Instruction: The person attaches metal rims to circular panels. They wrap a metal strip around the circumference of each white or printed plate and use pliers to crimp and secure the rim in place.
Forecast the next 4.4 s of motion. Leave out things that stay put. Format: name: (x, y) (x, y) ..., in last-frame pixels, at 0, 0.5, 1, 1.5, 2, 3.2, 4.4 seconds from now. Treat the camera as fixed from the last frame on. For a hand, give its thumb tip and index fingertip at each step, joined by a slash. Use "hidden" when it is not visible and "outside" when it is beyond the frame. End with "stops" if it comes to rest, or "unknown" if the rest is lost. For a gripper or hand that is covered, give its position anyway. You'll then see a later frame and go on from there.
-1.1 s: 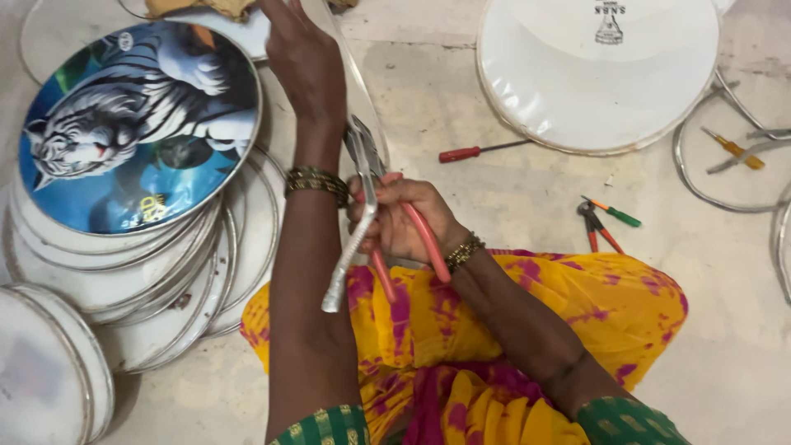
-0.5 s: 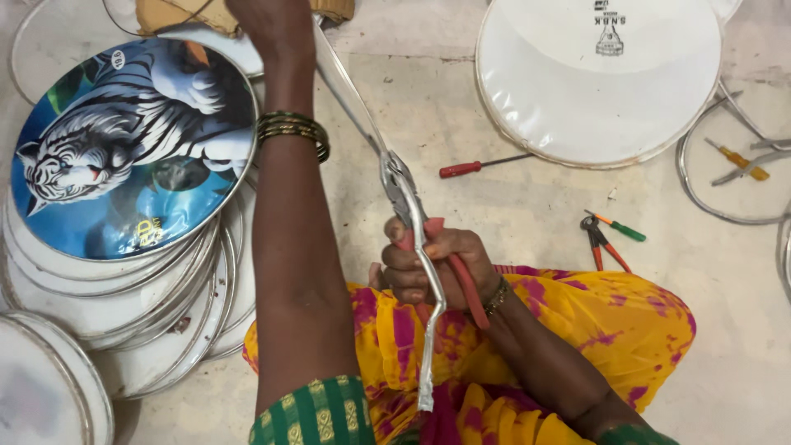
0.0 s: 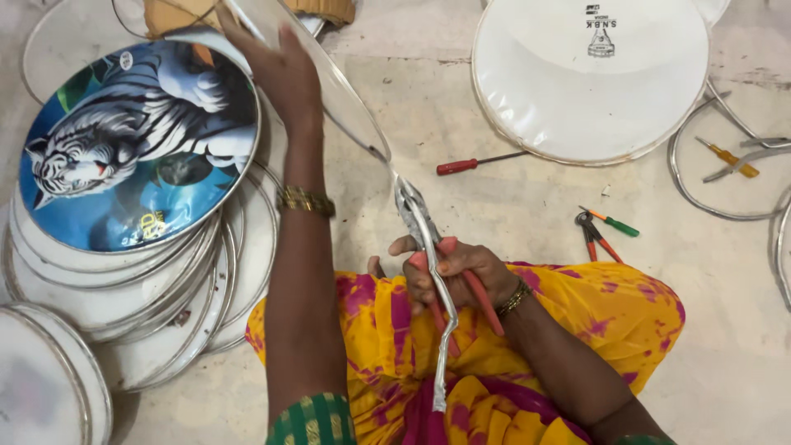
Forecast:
white circular drumhead panel: (311, 64) (275, 73) (302, 131) (313, 144) (330, 210) (377, 275) hidden
red-handled pliers: (433, 253) (403, 261) (511, 181) (542, 120) (561, 138) (589, 248) (647, 316)
bent metal rim strip: (435, 278) (402, 321) (580, 114) (661, 70) (657, 33) (705, 171) (711, 326)
left hand: (275, 28)/(221, 6) (240, 74)/(177, 40) (265, 44)/(187, 16) (356, 78)/(324, 75) (384, 176)/(337, 179) (446, 283)/(409, 266) unknown
right hand: (443, 269)/(393, 251) (409, 291)/(371, 252) (495, 203)/(487, 164) (535, 146)/(541, 102) (545, 172)/(526, 131) (587, 261)/(590, 246) (642, 317)/(652, 313)

